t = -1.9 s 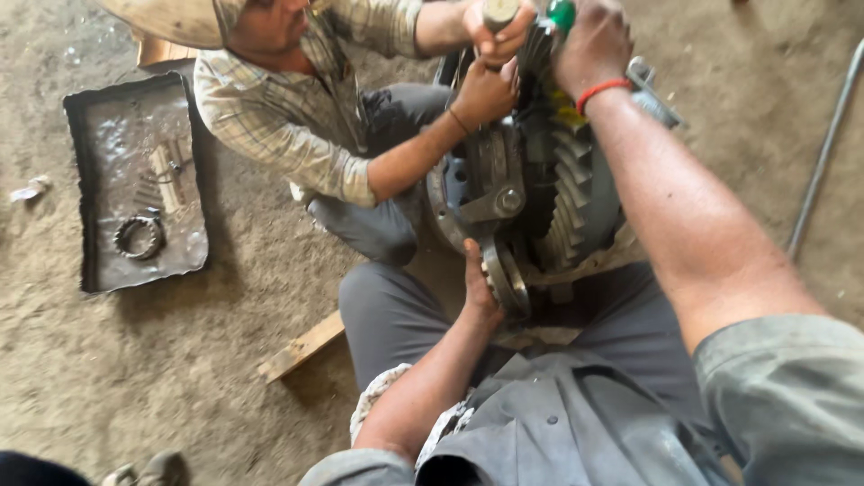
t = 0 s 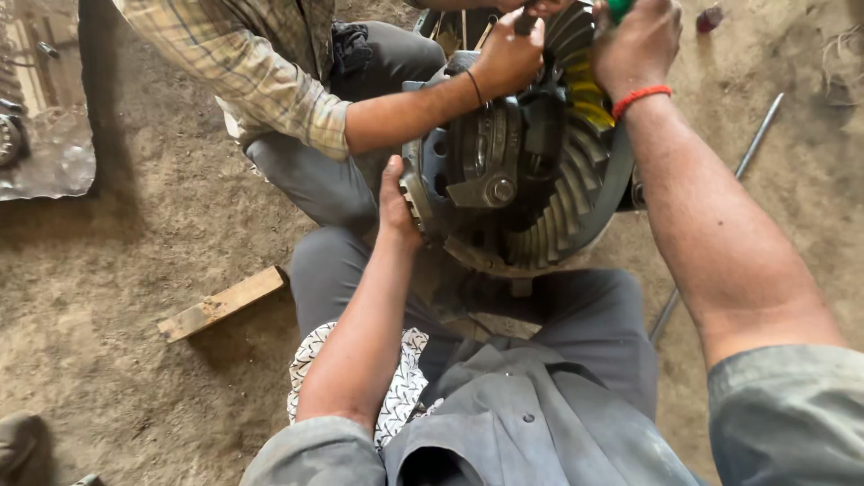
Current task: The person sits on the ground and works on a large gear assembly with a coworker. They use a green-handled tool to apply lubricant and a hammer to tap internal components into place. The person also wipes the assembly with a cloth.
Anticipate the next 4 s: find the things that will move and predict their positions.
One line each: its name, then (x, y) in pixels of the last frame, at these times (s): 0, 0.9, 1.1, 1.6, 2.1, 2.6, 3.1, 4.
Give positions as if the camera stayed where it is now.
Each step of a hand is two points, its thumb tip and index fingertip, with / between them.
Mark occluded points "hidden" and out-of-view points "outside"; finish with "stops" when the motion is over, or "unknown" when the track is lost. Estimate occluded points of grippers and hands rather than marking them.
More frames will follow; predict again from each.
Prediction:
notched metal adjuster ring: (417, 196) (446, 145) (462, 148) (483, 163) (488, 161) (489, 159) (488, 154) (491, 150)
green-handled screwdriver: (617, 8) (642, 13) (643, 18) (638, 18) (641, 19) (638, 19) (645, 18) (650, 9)
left hand: (391, 153)/(428, 154) (432, 87)/(455, 98) (447, 94)/(467, 102) (473, 105)/(464, 124) (481, 102)/(465, 123) (480, 103)/(461, 127) (482, 104)/(461, 125) (493, 117)/(466, 122)
right hand: outside (613, 26)/(625, 16) (617, 35)/(626, 23) (607, 30)/(616, 17) (607, 27)/(617, 21) (608, 33)/(616, 16) (616, 36)/(622, 23) (621, 29)/(625, 17)

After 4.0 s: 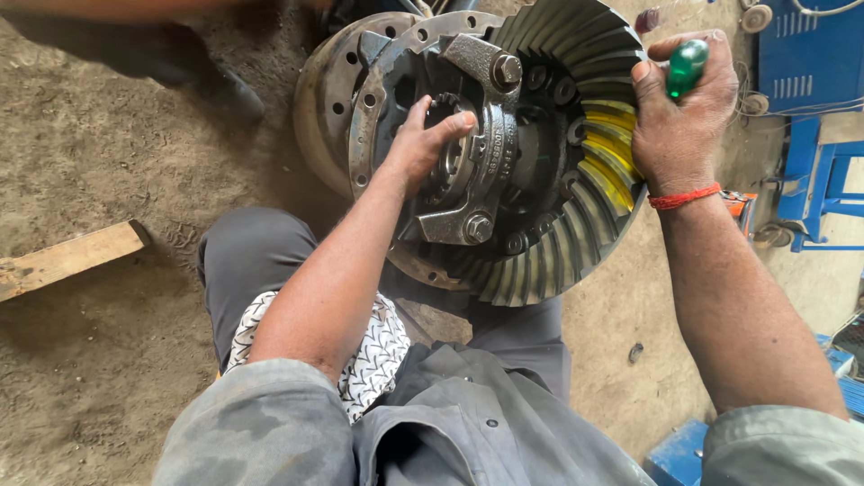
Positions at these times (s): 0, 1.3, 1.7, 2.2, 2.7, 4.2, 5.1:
green-handled screwdriver: (684, 69) (686, 60) (687, 58) (688, 57) (690, 54) (697, 60) (695, 51)
left hand: (469, 119)/(423, 97) (464, 99)/(422, 98) (465, 101)/(419, 100) (464, 107)/(416, 95) (465, 101)/(417, 90) (472, 121)/(440, 77) (468, 85)/(431, 62)
right hand: (645, 74)/(656, 66) (645, 68)/(658, 58) (646, 66)/(658, 55) (642, 60)/(658, 53) (644, 58)/(662, 53) (650, 64)/(666, 58) (651, 55)/(669, 41)

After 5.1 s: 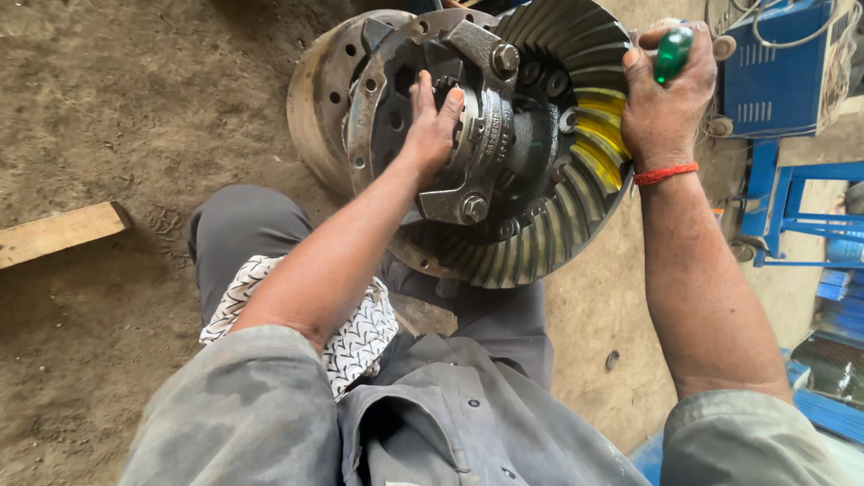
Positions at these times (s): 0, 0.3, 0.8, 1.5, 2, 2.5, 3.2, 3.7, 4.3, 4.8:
notched metal adjuster ring: (454, 131) (452, 129) (444, 128) (447, 126) (446, 124) (407, 138) (389, 133) (425, 123) (441, 122) (441, 127)
green-handled screwdriver: (671, 55) (667, 55) (662, 52) (655, 46) (654, 47) (654, 44) (656, 43) (657, 46) stops
left hand: (466, 77)/(429, 56) (472, 117)/(449, 59) (433, 181)/(458, 107) (458, 75)/(447, 105) (456, 142)/(451, 150) (433, 171)/(449, 141) (331, 56)/(354, 95) (438, 85)/(453, 92) (466, 141)/(440, 72) (466, 139)/(433, 61)
right hand: (633, 58)/(649, 46) (625, 57)/(642, 51) (626, 57)/(643, 46) (619, 42)/(641, 35) stops

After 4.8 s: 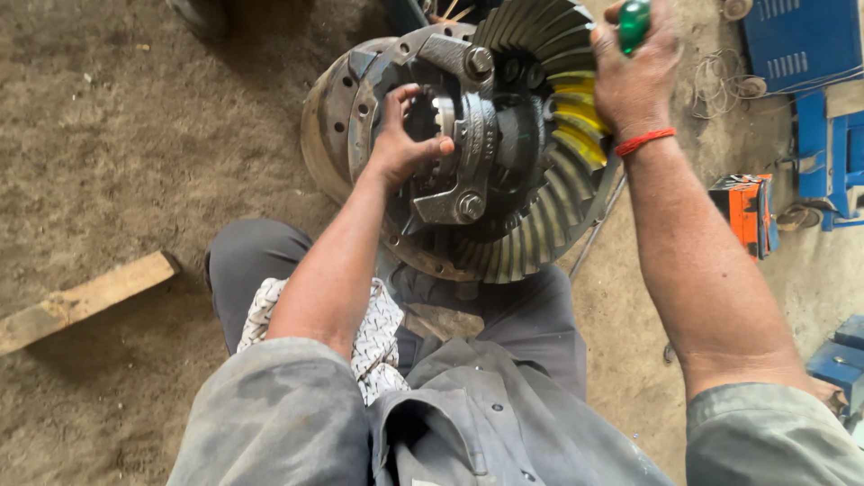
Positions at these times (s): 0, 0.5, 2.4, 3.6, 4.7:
green-handled screwdriver: (633, 26) (640, 29) (623, 52) (628, 42) (628, 28)
left hand: (459, 144)/(420, 77) (467, 144)/(427, 67) (434, 80)/(411, 91) (450, 83)/(418, 84) (465, 125)/(428, 59)

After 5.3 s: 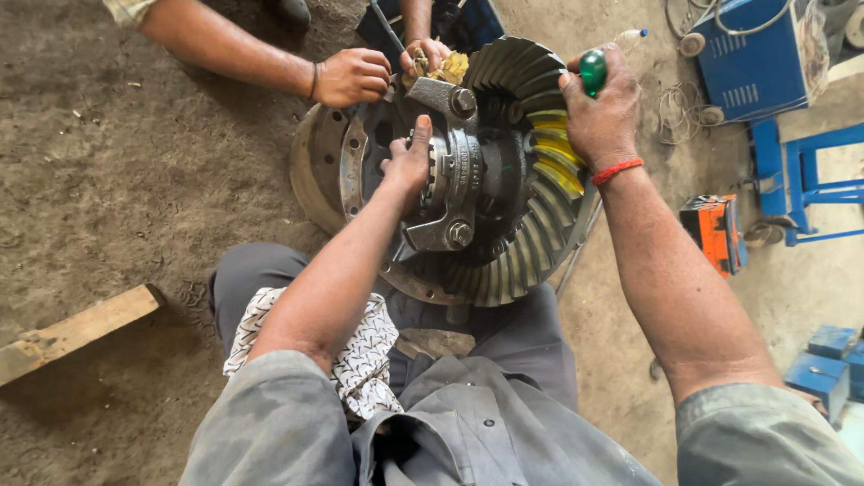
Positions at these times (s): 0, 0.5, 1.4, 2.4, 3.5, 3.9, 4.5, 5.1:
green-handled screwdriver: (591, 73) (609, 78) (606, 79) (609, 83) (611, 83) (588, 102) (572, 98) (583, 102)
left hand: (430, 106)/(397, 126) (438, 210)/(420, 117) (431, 146)/(397, 157) (441, 161)/(410, 133) (455, 181)/(404, 170) (460, 185)/(415, 172) (475, 198)/(418, 134) (465, 186)/(410, 137)
right hand: (565, 74)/(577, 66) (576, 82)/(586, 76) (572, 82)/(582, 79) (577, 87)/(586, 83) (574, 79)/(600, 76) (547, 90)/(575, 79) (537, 97)/(560, 84) (554, 104)/(568, 92)

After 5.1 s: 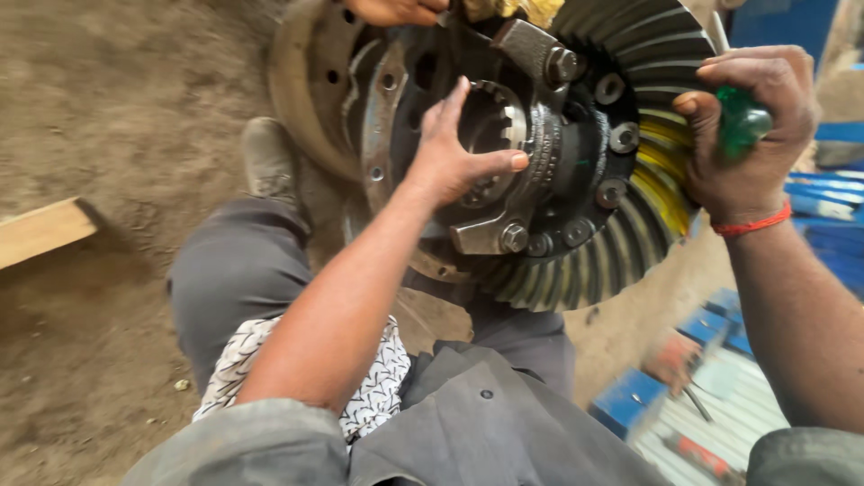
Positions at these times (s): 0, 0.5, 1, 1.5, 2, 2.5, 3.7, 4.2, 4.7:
notched metal adjuster ring: (489, 142) (486, 148) (498, 175) (494, 139) (499, 128) (491, 131) stops
green-handled screwdriver: (738, 123) (674, 145) (618, 164) (569, 181) (551, 241) (551, 241) hidden hidden hidden
left hand: (521, 166)/(456, 77) (478, 122)/(452, 109) (489, 155)/(468, 127) (464, 126)/(444, 116) (449, 134)/(429, 129) (456, 155)/(441, 150) (450, 152)/(442, 143) (449, 155)/(442, 148) (451, 150)/(440, 141)

